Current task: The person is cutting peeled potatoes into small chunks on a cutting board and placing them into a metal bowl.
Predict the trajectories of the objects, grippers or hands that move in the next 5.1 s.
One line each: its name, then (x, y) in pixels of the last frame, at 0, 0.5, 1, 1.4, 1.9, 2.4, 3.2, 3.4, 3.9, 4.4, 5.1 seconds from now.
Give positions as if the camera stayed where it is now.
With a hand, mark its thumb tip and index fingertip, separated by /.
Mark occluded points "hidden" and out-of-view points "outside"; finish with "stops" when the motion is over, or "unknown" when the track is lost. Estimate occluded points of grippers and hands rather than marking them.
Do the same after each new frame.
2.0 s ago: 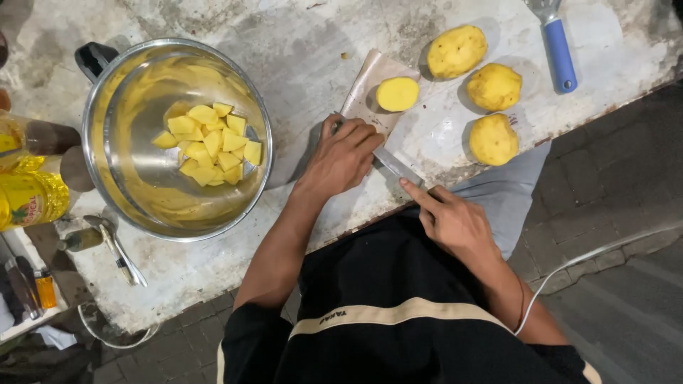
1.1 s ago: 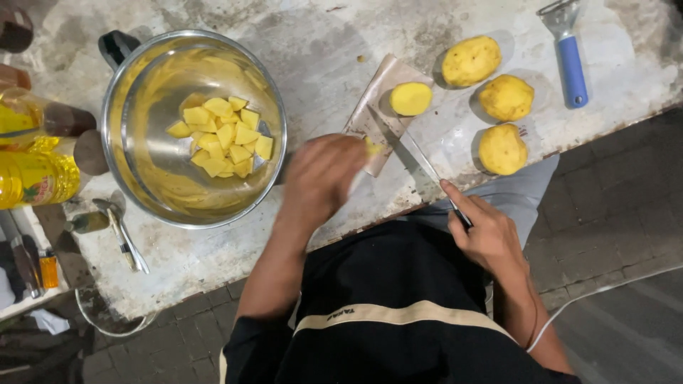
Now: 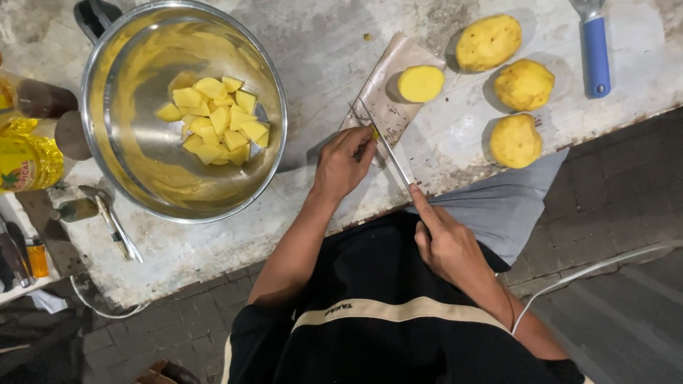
kitchen knife: (399, 166) (393, 168) (401, 177) (407, 177) (482, 162) (461, 145) (425, 146) (408, 154) (406, 159) (399, 153) (408, 162)
peeled potato half: (420, 83) (420, 83) (420, 83) (420, 83) (420, 83) (421, 84) (376, 121) (374, 123) (377, 122) stops
small potato chunk: (375, 132) (375, 129) (380, 132) (376, 134) (292, 155) hidden hidden hidden hidden hidden hidden
left hand: (373, 141)/(373, 131) (371, 137)/(374, 131) (367, 139)/(370, 124) (372, 141)/(390, 146) (303, 164)/(311, 161) (417, 113)/(412, 87) (383, 147)/(383, 135) (375, 142)/(370, 122) (372, 137)/(376, 122) (374, 134)/(376, 118) (367, 140)/(372, 121)
right hand: (420, 227)/(409, 188) (415, 228)/(405, 187) (426, 230)/(416, 187) (443, 232)/(425, 194) (494, 218)/(504, 177) (463, 199)/(481, 158) (442, 205)/(445, 161) (429, 207)/(422, 169) (430, 215)/(419, 175) (431, 211)/(415, 168) (438, 205)/(423, 166)

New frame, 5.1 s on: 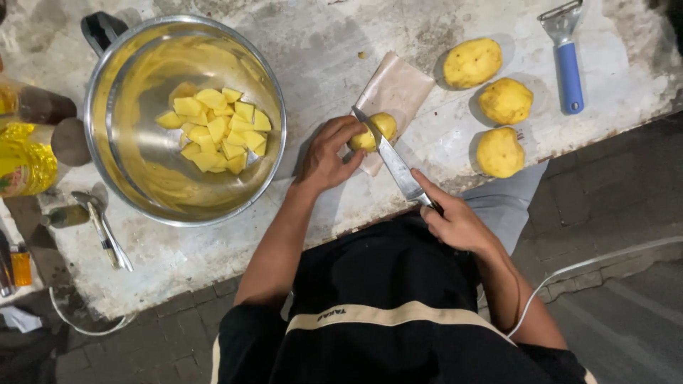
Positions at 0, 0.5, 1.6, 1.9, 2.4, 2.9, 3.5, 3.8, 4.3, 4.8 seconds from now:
kitchen knife: (399, 171) (416, 169) (392, 175) (389, 175) (398, 181) (402, 186) (397, 186) (395, 182) stops
small potato chunk: hidden hidden hidden hidden (356, 155) (354, 150) (359, 141) hidden hidden hidden
left hand: (361, 149)/(366, 130) (372, 155)/(373, 135) (365, 154)/(368, 147) (364, 153)/(367, 146) (353, 159)/(360, 149) (359, 158)/(353, 145) (363, 155)/(364, 148) (370, 157)/(368, 148) (369, 151)/(366, 144) (368, 148)/(368, 141)
right hand: (429, 211)/(414, 174) (436, 221)/(426, 180) (423, 231)/(408, 192) (424, 231)/(407, 191) (429, 232)/(413, 191) (429, 242)/(418, 197) (427, 241)/(415, 200) (425, 243)/(413, 202) (434, 236)/(416, 197) (431, 236)/(412, 194)

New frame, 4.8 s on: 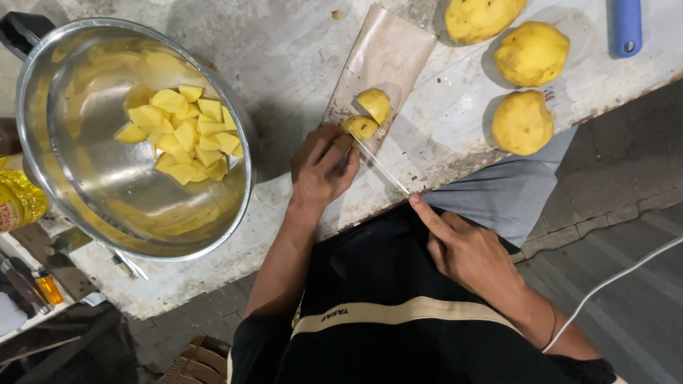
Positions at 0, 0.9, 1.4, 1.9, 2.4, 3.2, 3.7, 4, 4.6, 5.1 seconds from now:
kitchen knife: (388, 174) (386, 171) (423, 190) (413, 198) (386, 189) (381, 180) (377, 174) (387, 181) (409, 185) (404, 184)
small potato chunk: hidden (343, 150) (340, 150) (323, 151) (331, 165) (345, 143) (343, 139) (347, 138) (361, 162) (307, 203)
left hand: (355, 146)/(353, 138) (360, 159)/(344, 139) (354, 147)/(348, 128) (324, 165)/(323, 160) (347, 184)/(343, 174) (349, 154)/(340, 144) (347, 152)/(345, 145) (342, 154)/(345, 142) (371, 169)/(364, 152) (208, 199)/(171, 191)
right hand: (436, 237)/(411, 195) (433, 230)/(407, 191) (485, 254)/(458, 214) (467, 257)/(445, 224) (425, 242)/(408, 207) (420, 238)/(399, 203) (419, 232)/(394, 196) (427, 233)/(408, 189) (449, 234)/(422, 208) (439, 238)/(425, 205)

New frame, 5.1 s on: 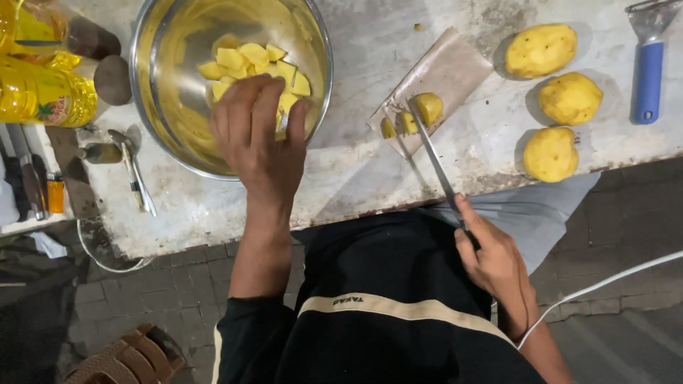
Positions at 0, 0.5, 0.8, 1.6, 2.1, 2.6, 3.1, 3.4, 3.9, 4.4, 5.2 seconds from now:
kitchen knife: (442, 175) (419, 174) (425, 175) (423, 171) (422, 171) (421, 169) (413, 165) (416, 168) (434, 184) (505, 183) (469, 100)
small potato chunk: (387, 128) (393, 130) (398, 126) (401, 118) (404, 117) (406, 112) (404, 110) (404, 118) (404, 129) (398, 132) hidden
left hand: (308, 98)/(285, 78) (392, 136)/(392, 126) (395, 135)/(394, 127) (397, 129)/(402, 126) (397, 120)/(402, 119) (398, 118)/(404, 122) (398, 119)/(404, 122) (399, 124)/(413, 106) (403, 135)/(411, 119) (408, 143)/(409, 125) (307, 149)/(305, 125)
right hand: (461, 233)/(457, 196) (445, 239)/(437, 204) (452, 236)/(440, 202) (443, 235)/(435, 198) (439, 233)/(430, 194) (435, 232)/(428, 191) (428, 229)/(422, 186) (428, 230)/(425, 191) (462, 257)/(451, 211) (515, 244)/(526, 210) (469, 152)/(488, 113)

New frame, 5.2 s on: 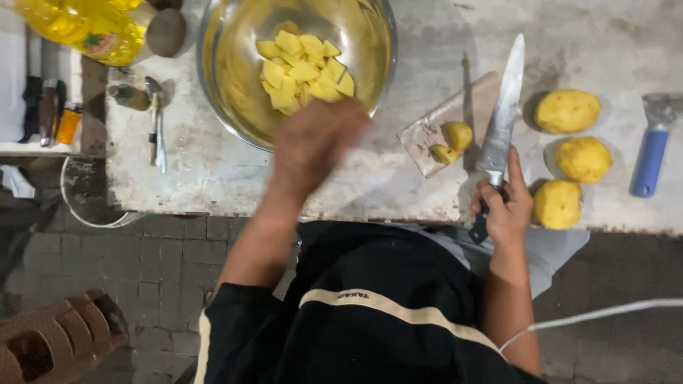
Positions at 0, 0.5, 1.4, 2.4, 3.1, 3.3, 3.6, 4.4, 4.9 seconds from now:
kitchen knife: (498, 139) (499, 142) (498, 141) (491, 148) (492, 148) (483, 174) (472, 191) (451, 181) (452, 177)
potato wedge: (443, 154) (443, 154) (443, 154) (443, 154) (443, 154) (436, 151) (427, 146) (440, 153) (447, 150)
left hand: (363, 137)/(366, 115) (454, 162)/(463, 154) (402, 156)/(418, 144) (211, 198)/(205, 192) (380, 206)/(380, 195) (448, 160)/(460, 155) (439, 153)/(432, 135) (440, 156)/(446, 146) (443, 154)/(448, 144)
right hand: (487, 186)/(513, 154) (486, 187)/(515, 153) (486, 188)/(513, 153) (479, 191)/(506, 156) (477, 199)/(507, 165) (471, 225)/(497, 194) (463, 243)/(482, 212) (453, 241)/(456, 208) (460, 240)/(459, 203)

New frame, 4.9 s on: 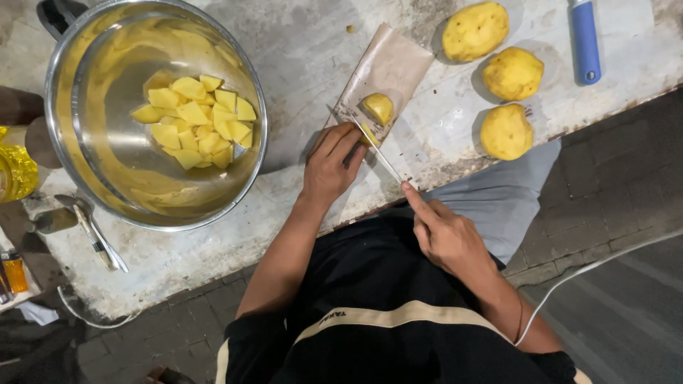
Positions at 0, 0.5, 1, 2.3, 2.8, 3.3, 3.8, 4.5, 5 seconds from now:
kitchen knife: (384, 161) (389, 156) (401, 165) (384, 164) (381, 159) (380, 157) (401, 175) (433, 153) (400, 156)
peeled potato half: (378, 108) (378, 108) (378, 108) (378, 108) (378, 108) (378, 108) (378, 108) (378, 108) (367, 129)
potato wedge: (368, 134) (365, 134) (373, 132) (350, 152) (359, 141) (361, 138) (348, 139) hidden hidden
left hand: (364, 142)/(364, 132) (363, 138)/(363, 129) (364, 142)/(362, 134) (343, 167)/(341, 164) (354, 144)/(355, 139) (357, 142)/(359, 133) (343, 146)/(351, 140) (339, 162)/(347, 152) (369, 142)/(365, 134)
right hand: (420, 219)/(400, 186) (428, 212)/(407, 173) (438, 207)/(416, 173) (420, 211)/(404, 182) (424, 206)/(400, 179) (424, 204)/(400, 169) (452, 222)/(422, 191) (458, 201)/(450, 166) (428, 197)/(411, 158)

